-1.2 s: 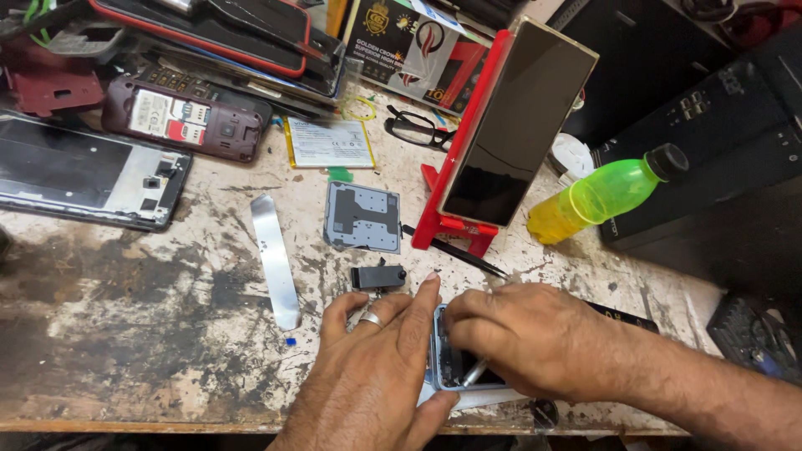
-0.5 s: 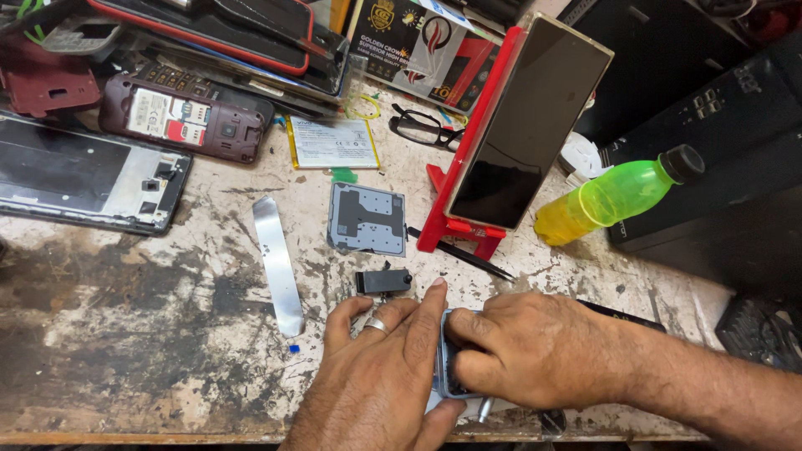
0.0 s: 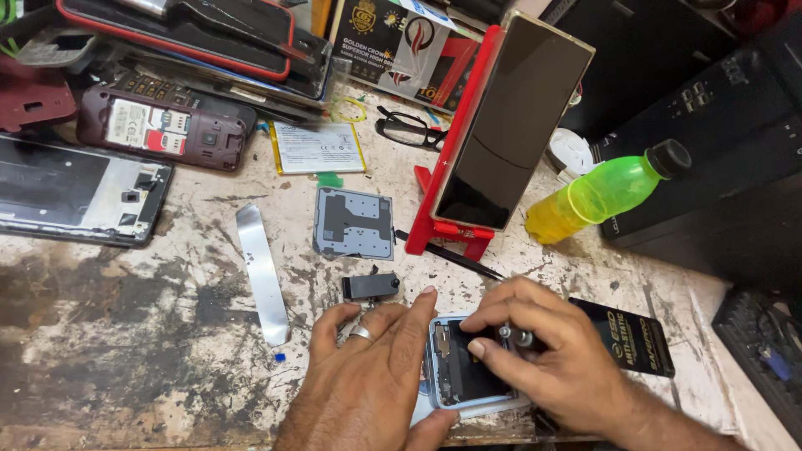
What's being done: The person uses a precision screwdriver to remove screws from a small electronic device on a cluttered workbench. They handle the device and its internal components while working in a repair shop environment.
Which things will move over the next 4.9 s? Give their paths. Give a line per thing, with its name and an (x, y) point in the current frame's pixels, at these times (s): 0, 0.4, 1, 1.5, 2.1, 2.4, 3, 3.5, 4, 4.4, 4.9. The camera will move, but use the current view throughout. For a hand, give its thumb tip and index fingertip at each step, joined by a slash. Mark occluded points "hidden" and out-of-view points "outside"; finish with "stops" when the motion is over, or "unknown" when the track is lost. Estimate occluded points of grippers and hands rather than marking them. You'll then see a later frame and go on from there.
silver precision screwdriver: (514, 336) (514, 359) (521, 361) (524, 354) (469, 389) (499, 361) (480, 371) (503, 351) (502, 386) (512, 394) (502, 366)
right hand: (480, 352)/(471, 329) (482, 367)/(464, 346) (482, 365)/(465, 347) (481, 363)/(470, 350) (485, 385)/(467, 342) (479, 362)/(477, 337) (476, 370)/(474, 350) (469, 377)/(464, 340) (471, 375)/(472, 368) (488, 393)/(485, 385) (491, 379)/(483, 361)

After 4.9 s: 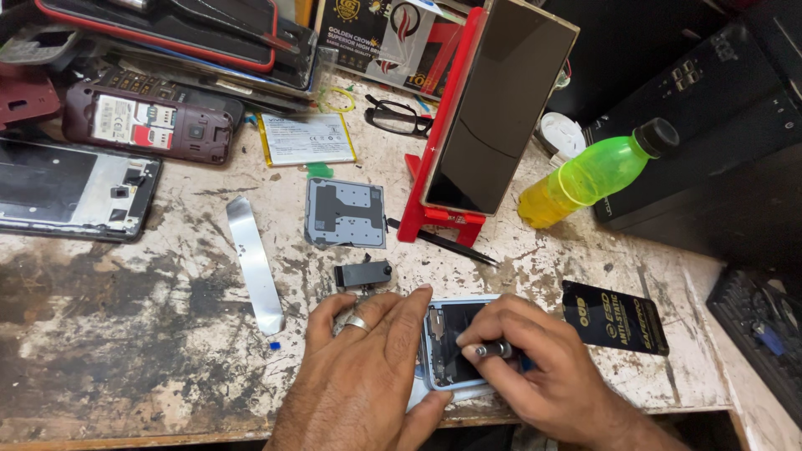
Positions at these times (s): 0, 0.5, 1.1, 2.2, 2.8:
silver precision screwdriver: (490, 350) (460, 365) (439, 381) (455, 384) (471, 381)
right hand: (480, 362)/(472, 346) (473, 367)/(447, 327) (460, 375)/(433, 321) (457, 367)/(448, 347) (477, 365)/(444, 326)

